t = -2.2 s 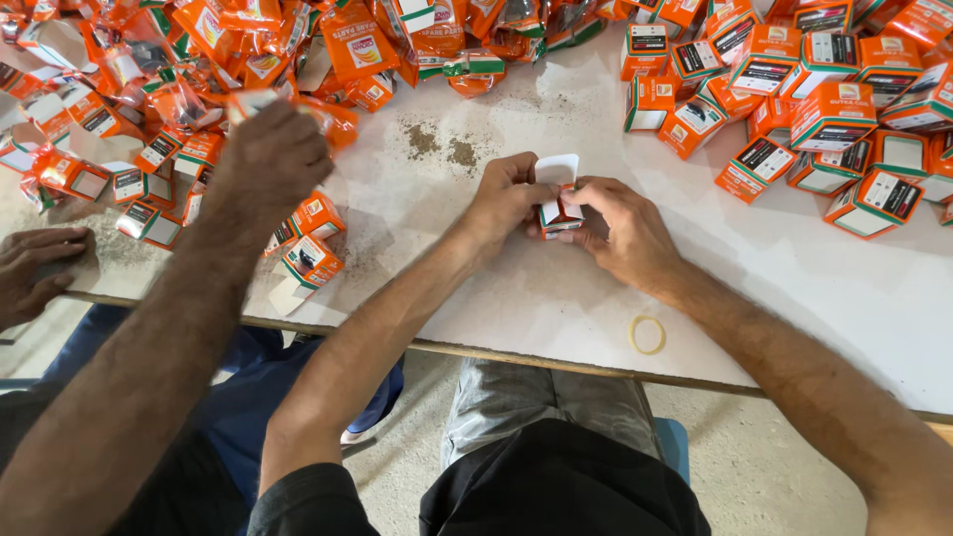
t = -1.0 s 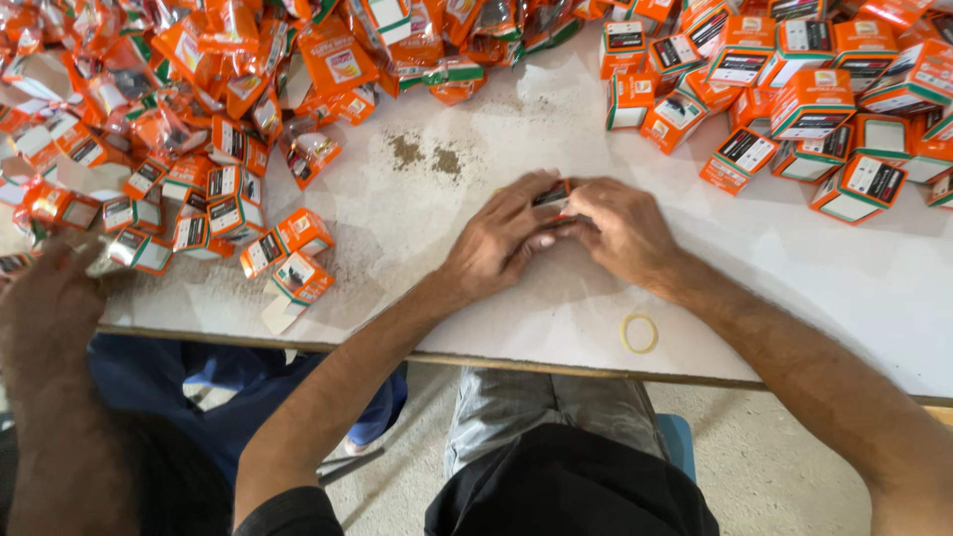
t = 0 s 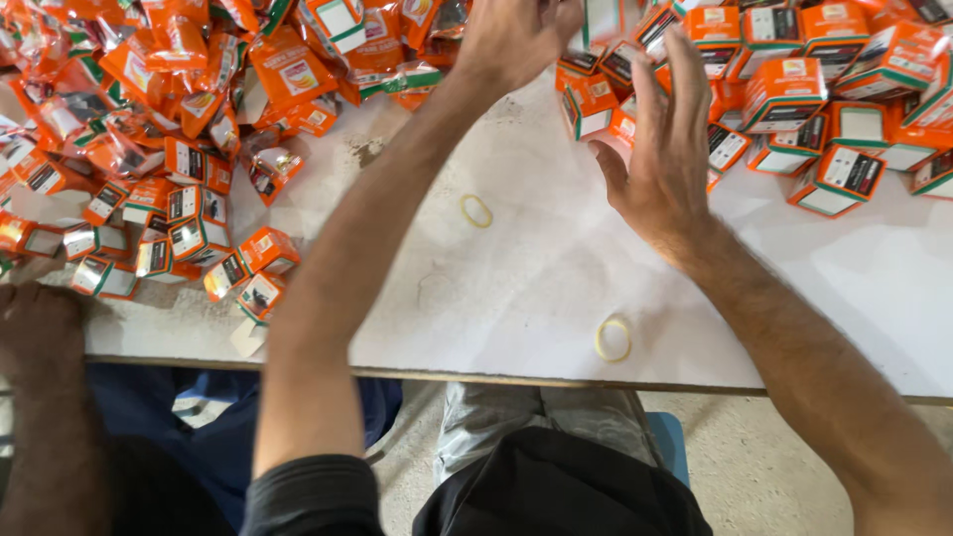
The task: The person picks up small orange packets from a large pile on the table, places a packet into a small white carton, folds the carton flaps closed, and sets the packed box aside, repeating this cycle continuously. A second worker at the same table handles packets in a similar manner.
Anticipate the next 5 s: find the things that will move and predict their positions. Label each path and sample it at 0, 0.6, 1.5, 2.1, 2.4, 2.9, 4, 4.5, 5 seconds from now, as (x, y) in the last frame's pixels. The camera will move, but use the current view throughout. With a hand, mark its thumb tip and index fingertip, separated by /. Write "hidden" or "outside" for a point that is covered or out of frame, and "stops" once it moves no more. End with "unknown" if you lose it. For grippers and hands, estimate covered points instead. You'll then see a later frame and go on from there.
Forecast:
small orange and white carton: (599, 24) (534, 190) (531, 208) (532, 196) (525, 202) (525, 207) (525, 215) (578, 112) hidden
orange plastic packet: hidden (462, 66) (440, 114) stops
left hand: (572, 39)/(559, 41) (464, 126)/(447, 75) (522, 232)/(526, 183) (537, 190)/(531, 177) (525, 203)/(499, 170) (506, 198)/(515, 192) (522, 236)/(522, 215) (467, 158)/(454, 120) (417, 70)/(408, 11)
right hand: (587, 144)/(627, 68) (527, 215)/(553, 158) (538, 236)/(536, 192) (527, 244)/(535, 197) (524, 241)/(530, 186) (545, 234)/(527, 197) (537, 236)/(538, 194) (590, 149)/(596, 107) (546, 205)/(546, 159)

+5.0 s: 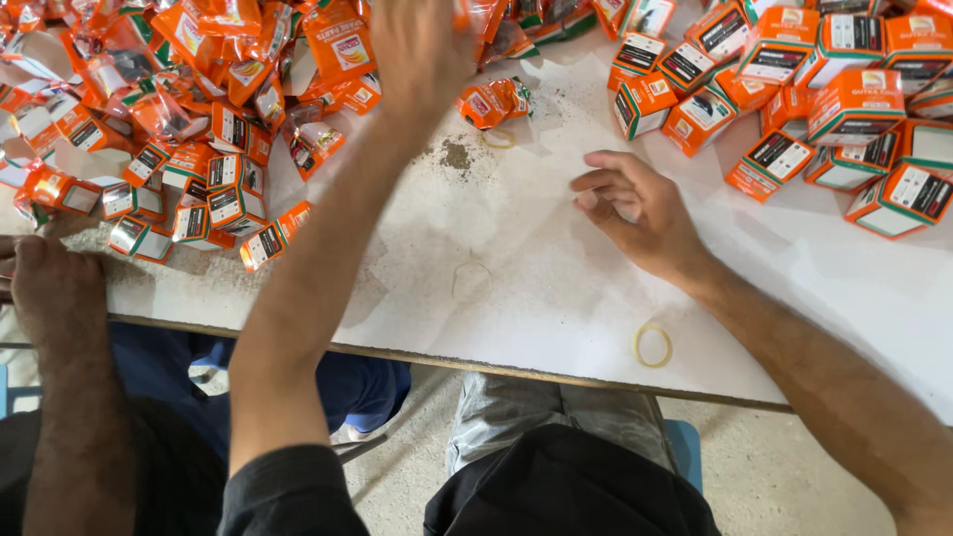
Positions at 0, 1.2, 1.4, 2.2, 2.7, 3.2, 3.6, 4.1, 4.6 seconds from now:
orange plastic packet: (494, 103) (573, 203) (569, 205) (555, 208) hidden hidden hidden hidden hidden
small orange and white carton: hidden (567, 190) (565, 206) (559, 209) (563, 209) (562, 204) (567, 212) (668, 84) hidden
closed orange box: (308, 224) (308, 224) (308, 224) (308, 224) (308, 224) (308, 224) (308, 224) (308, 224) (377, 162)
closed orange box: (264, 246) (264, 246) (264, 246) (264, 246) (264, 246) (264, 246) (264, 246) (264, 246) (350, 191)
small orange and white carton: (303, 272) (303, 272) (303, 272) (303, 272) (303, 272) (303, 272) (303, 272) (303, 272) (384, 213)
closed orange box: hidden hidden hidden (254, 204) (254, 204) (254, 204) (254, 204) (254, 204) (278, 165)
left hand: (470, 53)/outside (567, 234)/(569, 193) (577, 230)/(568, 186) (539, 183)/(557, 187) (551, 211)/(562, 180) (563, 233)/(564, 212) (553, 246)/(563, 221) (452, 256)/(436, 222) (368, 198)/(307, 164)
right hand: (589, 201)/(592, 154) (577, 238)/(570, 186) (569, 241)/(567, 188) (568, 234)/(570, 196) (565, 231)/(582, 192) (567, 231)/(584, 189) (571, 233)/(576, 196) (645, 157)/(670, 111) (554, 218)/(566, 146)

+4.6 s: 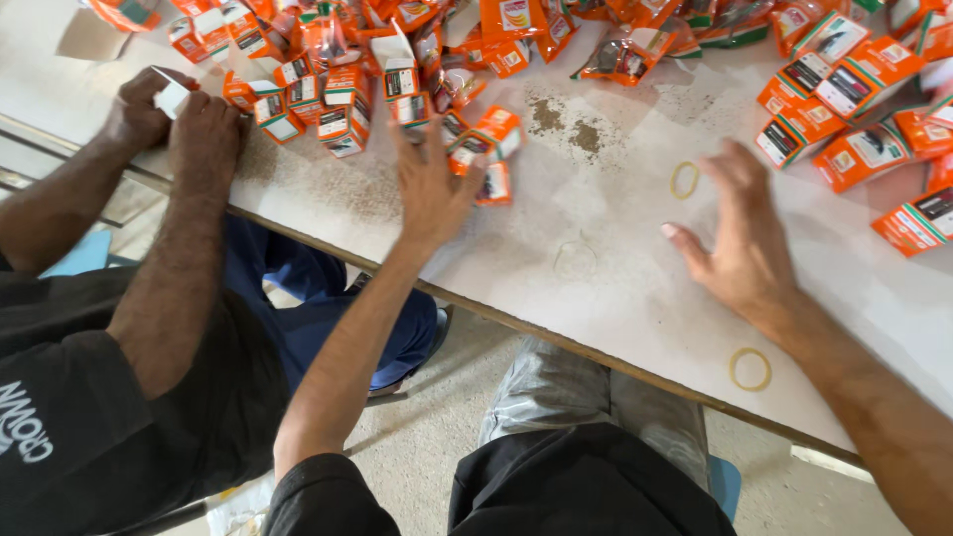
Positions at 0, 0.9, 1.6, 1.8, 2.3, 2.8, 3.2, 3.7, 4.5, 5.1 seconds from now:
closed orange box: (499, 131) (575, 143) hidden hidden hidden hidden hidden hidden hidden hidden
closed orange box: (469, 152) (559, 176) hidden hidden hidden hidden hidden hidden hidden hidden
small orange and white carton: (493, 182) (543, 218) (708, 90) (746, 89) (636, 295) (774, 337) (833, 304) (687, 230) (668, 206) (668, 205)
closed orange box: (411, 112) (433, 128) (485, 163) (485, 163) (592, 180) hidden hidden hidden hidden hidden
closed orange box: hidden (416, 102) (429, 123) (439, 121) (617, 240) hidden hidden hidden hidden hidden
orange plastic packet: hidden hidden hidden hidden hidden hidden hidden hidden (649, 201) (674, 211)
small orange and white carton: hidden hidden (387, 72) (386, 63) (411, 101) stops
left hand: (481, 163)/(433, 118) (450, 136)/(410, 85) (448, 136)/(402, 87) (477, 132)/(434, 79) (626, 258)/(614, 185) outside/(943, 92) (845, 163)/(858, 80) (500, 55)/outside (632, 223)/(641, 180) (668, 206)/(671, 187)
right hand: (666, 226)/(710, 156) (538, 254)/(535, 196) (704, 110)/(732, 89) (758, 85)/(778, 69) (618, 316)/(660, 258) (727, 360)/(779, 300) (860, 323)/(869, 239) (670, 264)/(714, 190) (653, 243)/(673, 198) (648, 243)/(672, 191)

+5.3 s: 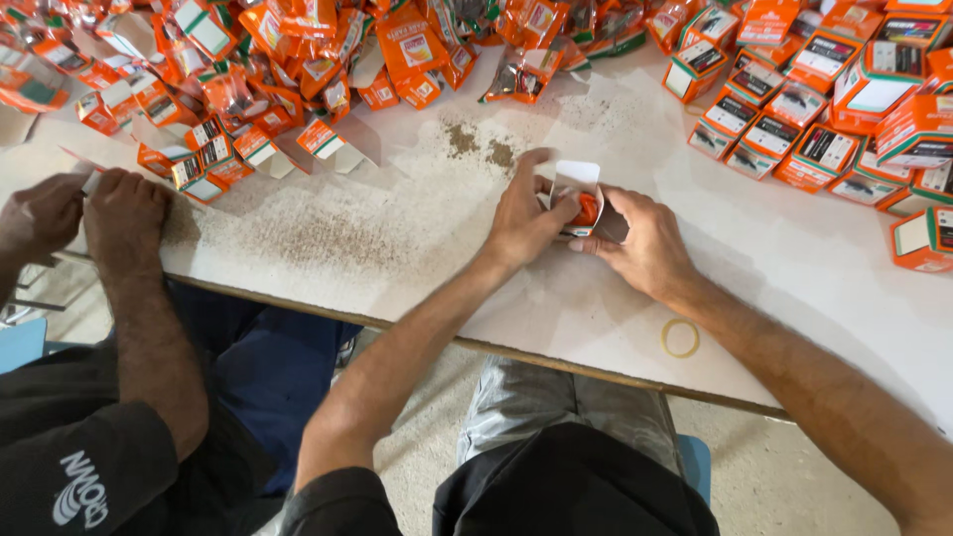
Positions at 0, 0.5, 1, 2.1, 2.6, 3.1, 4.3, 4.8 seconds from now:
small orange and white carton: (323, 141) (323, 141) (323, 141) (314, 146) (640, 169) (611, 188) (600, 186) (598, 195)
orange plastic packet: (518, 76) (518, 76) (518, 76) (518, 76) (518, 76) (558, 128) (604, 190) (599, 195)
left hand: (573, 202)/(558, 176) (552, 194)/(568, 198) (569, 229)/(583, 197) (335, 152)/(340, 128) (581, 123)/(582, 82) (554, 143)/(556, 105) (599, 182)/(584, 163) (580, 183)/(599, 180)
right hand: (572, 247)/(592, 185) (589, 247)/(584, 204) (589, 243)/(604, 201) (648, 168)/(695, 96) (612, 202)/(653, 145) (609, 220)/(621, 181) (598, 230)/(614, 172) (593, 231)/(603, 185)

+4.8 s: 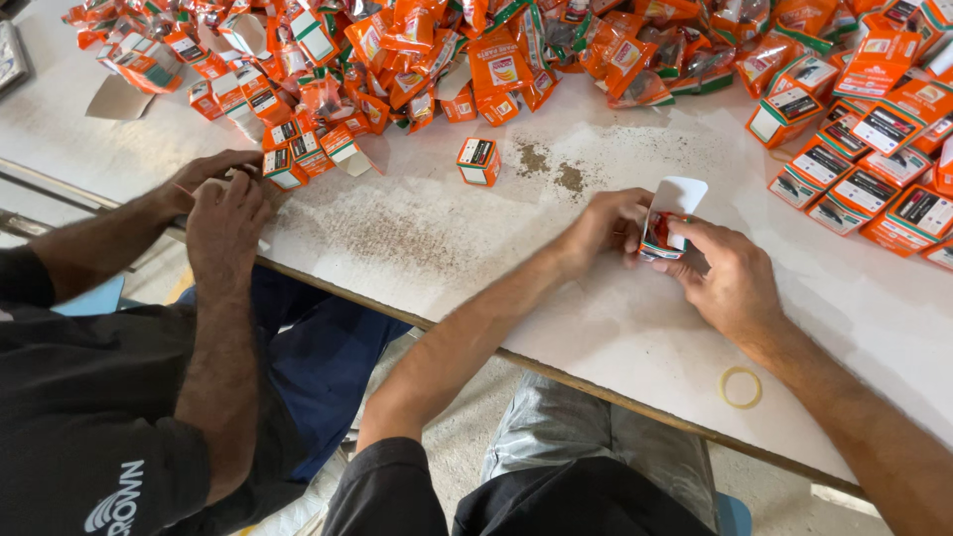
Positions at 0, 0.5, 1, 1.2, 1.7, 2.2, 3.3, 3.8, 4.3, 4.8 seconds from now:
small orange and white carton: (666, 231) (678, 234) (670, 241) (668, 233) (885, 158) stops
closed orange box: (478, 161) (478, 161) (478, 161) (478, 161) (600, 178) hidden (804, 228) stops
small orange and white carton: hidden hidden hidden hidden hidden (500, 91) (694, 245) (682, 242) (676, 241) (667, 245)
orange plastic packet: hidden hidden hidden hidden hidden hidden (663, 148) (651, 216) (671, 246) (666, 244)
small orange and white carton: hidden hidden hidden hidden hidden hidden (566, 154) (546, 195) stops
left hand: (645, 217)/(665, 216) (664, 242)/(683, 217) (661, 268)/(675, 244) (643, 276)/(671, 244) (543, 194)/(545, 153) (524, 97)/(481, 64) (656, 181)/(675, 144) (638, 244)/(651, 219) (666, 263)/(684, 236) (662, 229)/(666, 226)
right hand: (654, 266)/(671, 221) (666, 262)/(701, 222) (657, 263)/(692, 225) (658, 267)/(680, 249) (639, 248)/(654, 183) (729, 200)/(759, 192) (671, 273)/(706, 223) (667, 280)/(691, 237) stops

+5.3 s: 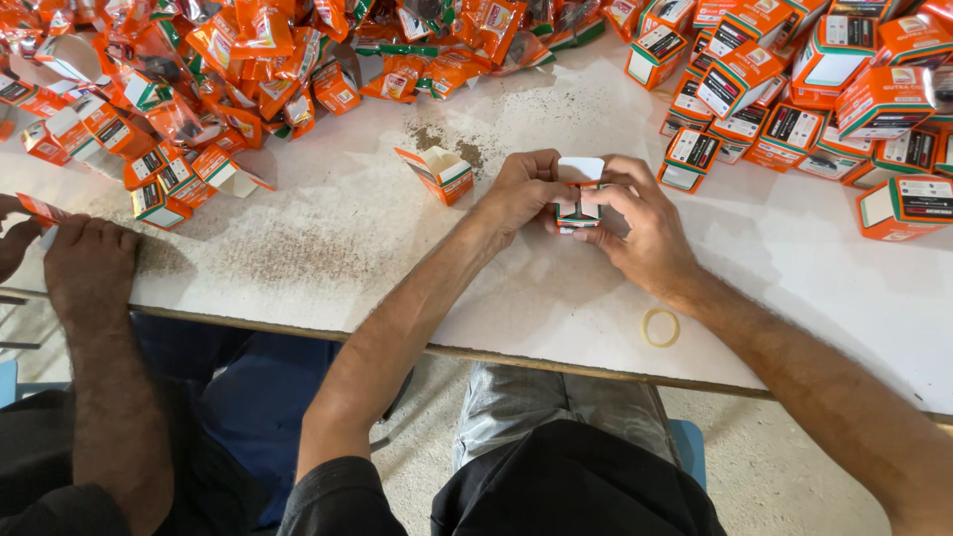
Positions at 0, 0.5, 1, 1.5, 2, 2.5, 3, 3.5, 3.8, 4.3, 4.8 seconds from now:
small orange and white carton: (578, 207) (581, 203) (578, 205) (797, 41) stops
small orange and white carton: (442, 174) (442, 174) (442, 174) (562, 209) (585, 196) (579, 203) (576, 202) (575, 200) (573, 201) (568, 208) (568, 210)
orange plastic packet: hidden hidden hidden hidden (489, 116) (568, 199) (569, 197) (567, 196) (574, 205) hidden hidden
left hand: (576, 191)/(576, 181) (575, 223)/(577, 199) (546, 235)/(555, 207) (528, 195)/(532, 164) (488, 132)/(490, 83) (550, 224)/(568, 186) (564, 227)/(571, 191) (568, 198)/(553, 171) (567, 183)/(572, 178) (561, 189)/(563, 189) (565, 228)/(574, 195)
right hand: (578, 233)/(588, 196) (574, 227)/(607, 184) (593, 222)/(598, 211) (570, 220)/(570, 154) (581, 231)/(592, 166) (576, 240)/(585, 185) (571, 242)/(584, 195) (567, 243)/(580, 180) (566, 238)/(599, 173) (568, 240)/(576, 203) (567, 234)/(602, 188)

